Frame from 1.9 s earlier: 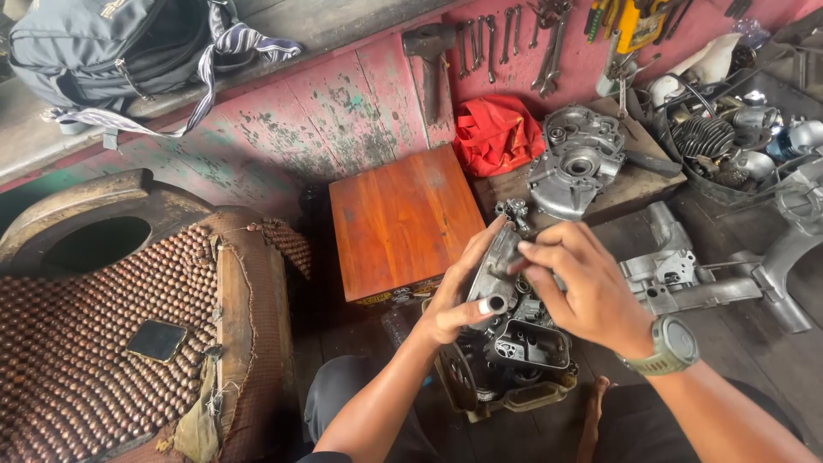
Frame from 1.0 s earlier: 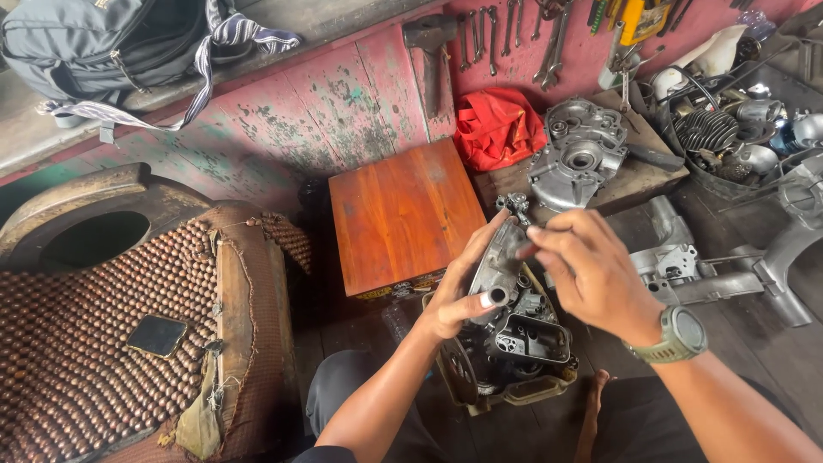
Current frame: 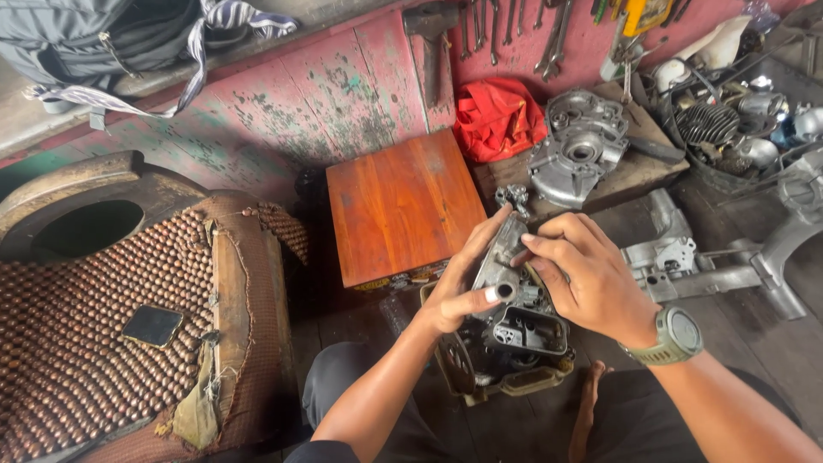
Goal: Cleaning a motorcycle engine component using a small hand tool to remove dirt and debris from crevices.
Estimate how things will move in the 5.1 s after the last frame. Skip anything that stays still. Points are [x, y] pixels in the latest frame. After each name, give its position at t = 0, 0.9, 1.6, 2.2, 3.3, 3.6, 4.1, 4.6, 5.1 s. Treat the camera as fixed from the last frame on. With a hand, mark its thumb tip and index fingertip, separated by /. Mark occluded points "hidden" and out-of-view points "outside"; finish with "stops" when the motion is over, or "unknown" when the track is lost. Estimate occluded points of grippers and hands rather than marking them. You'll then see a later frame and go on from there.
small red-handled brush: [519, 257] [522, 244] [521, 248] [518, 248] [522, 248] [527, 241] [528, 241] [526, 240] [516, 256]
right hand: [533, 256]/[519, 240] [536, 246]/[526, 230] [535, 249]/[521, 236] [532, 250]/[520, 235] [538, 252]/[522, 240] [544, 245]/[531, 232] [544, 243]/[531, 226] [542, 245]/[529, 234] [534, 253]/[521, 242]

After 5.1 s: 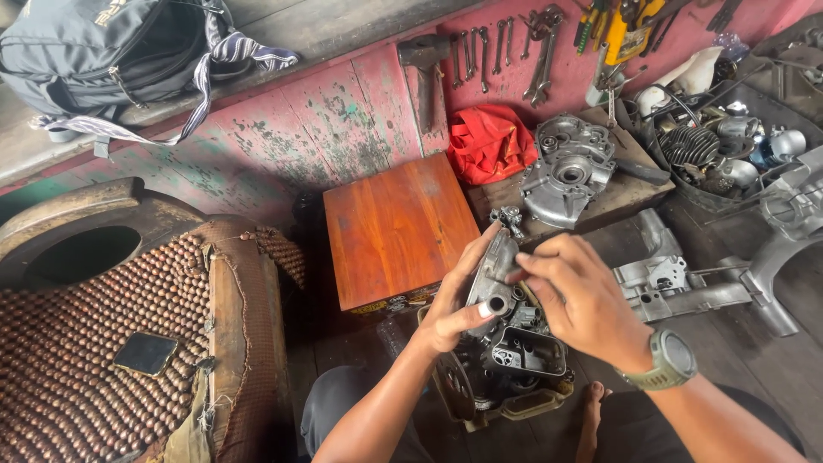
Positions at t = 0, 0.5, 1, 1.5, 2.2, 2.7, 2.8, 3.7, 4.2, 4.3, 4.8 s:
small red-handled brush: [514, 275] [519, 263] [519, 262] [521, 260] [522, 257] [523, 257] [521, 265] [519, 267] [517, 274] [526, 254] [525, 252]
right hand: [531, 272]/[518, 261] [532, 267]/[521, 255] [534, 266]/[520, 253] [535, 263]/[521, 250] [537, 261]/[525, 243] [539, 260]/[525, 248] [534, 267]/[522, 254] [531, 268]/[518, 254] [530, 277]/[517, 263] [543, 258]/[531, 242] [541, 256]/[529, 242]

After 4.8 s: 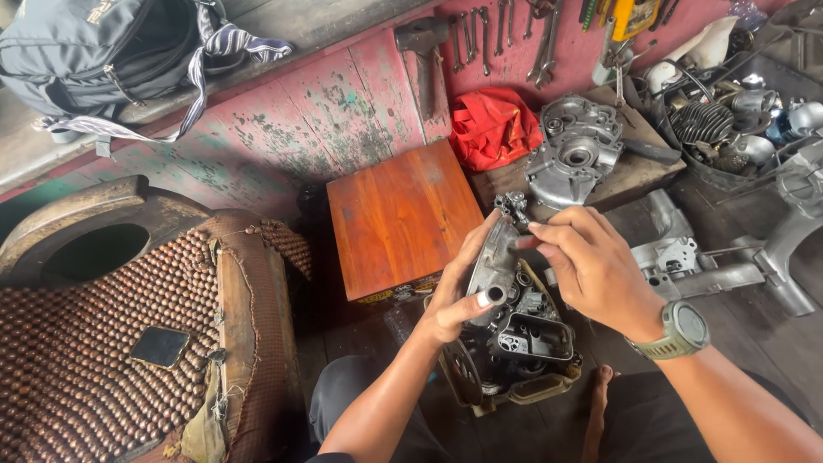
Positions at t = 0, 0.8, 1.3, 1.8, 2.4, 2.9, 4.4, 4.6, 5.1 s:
silver metal engine cover: [492, 266] [493, 267] [495, 267] [493, 267] [490, 268] [494, 269] [529, 266] [529, 274] [531, 278]
small red-handled brush: [525, 242] [520, 256] [521, 254] [518, 255] [515, 265] [518, 266] [554, 252] stops
left hand: [492, 306]/[498, 212] [492, 307]/[498, 213] [492, 308]/[500, 214] [490, 307]/[496, 213] [487, 306]/[496, 212] [491, 307]/[500, 213] [528, 306]/[534, 208] [528, 314]/[538, 215] [529, 318]/[541, 218]
right hand: [541, 246]/[529, 231] [536, 256]/[522, 243] [538, 257]/[525, 247] [536, 258]/[524, 251] [531, 265]/[519, 257] [535, 266]/[522, 253] [577, 256]/[564, 253] [581, 255]/[570, 248] [581, 257]/[565, 253]

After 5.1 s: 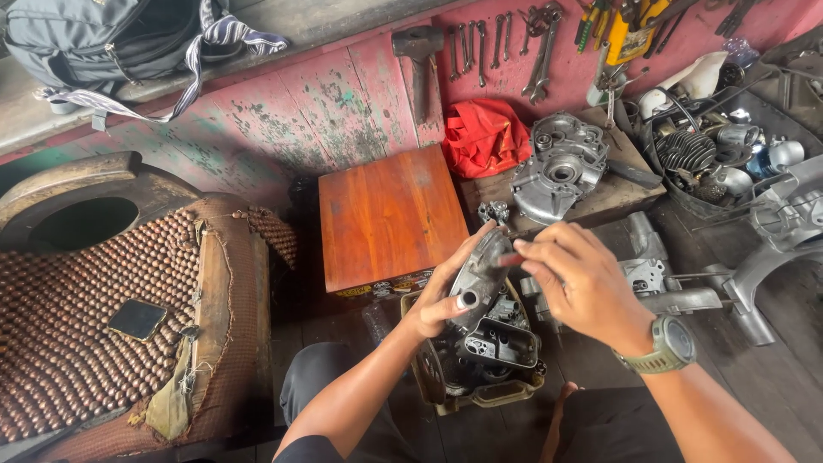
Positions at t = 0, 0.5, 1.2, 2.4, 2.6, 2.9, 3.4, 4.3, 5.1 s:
right hand: [527, 261]/[515, 257] [529, 263]/[522, 256] [519, 275]/[512, 268] [528, 263]/[519, 256] [532, 256]/[523, 248] [527, 262]/[521, 259] [528, 257]/[521, 254] [519, 271]/[509, 266] [513, 274]/[506, 268]

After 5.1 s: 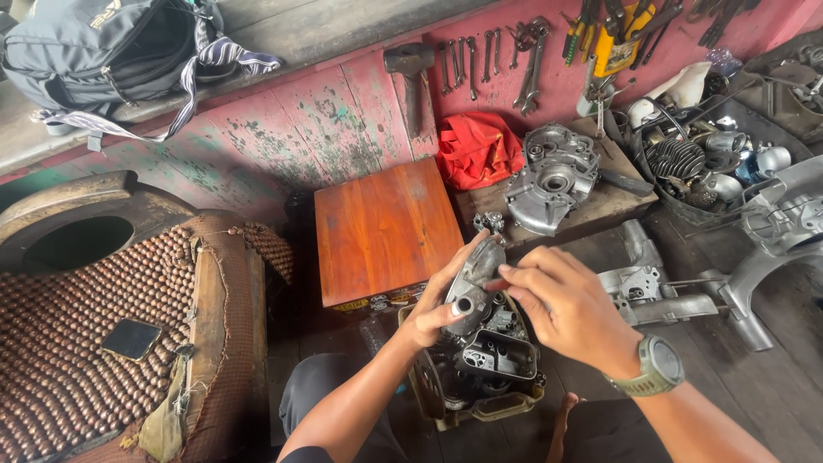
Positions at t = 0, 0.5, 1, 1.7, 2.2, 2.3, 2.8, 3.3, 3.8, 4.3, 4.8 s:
small red-handled brush: [494, 284] [495, 281] [502, 268] [503, 269] [500, 275] [507, 262] [504, 269] [497, 280] [497, 281] [500, 275] [503, 275]
right hand: [507, 285]/[500, 279] [511, 284]/[504, 279] [519, 275]/[513, 272] [521, 273]/[512, 270] [518, 278]/[510, 274] [525, 267]/[517, 261] [523, 271]/[514, 267] [512, 281]/[503, 273] [513, 281]/[503, 274] [518, 279]/[509, 271] [519, 276]/[512, 270]

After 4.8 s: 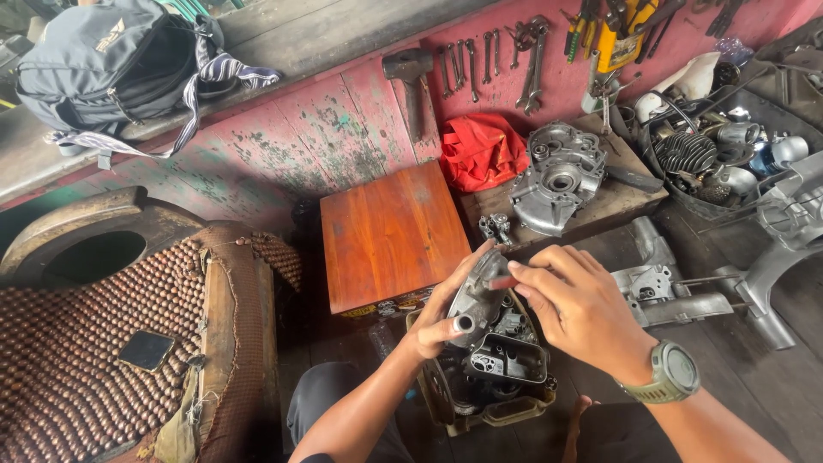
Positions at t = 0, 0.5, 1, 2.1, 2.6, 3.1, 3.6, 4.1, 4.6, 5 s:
left hand: [466, 337]/[493, 243] [463, 333]/[490, 240] [462, 332]/[488, 240] [463, 331]/[489, 240] [462, 331]/[488, 240] [462, 331]/[489, 240] [460, 320]/[490, 239] [457, 318]/[487, 239] [462, 328]/[487, 239] [462, 329]/[486, 239]

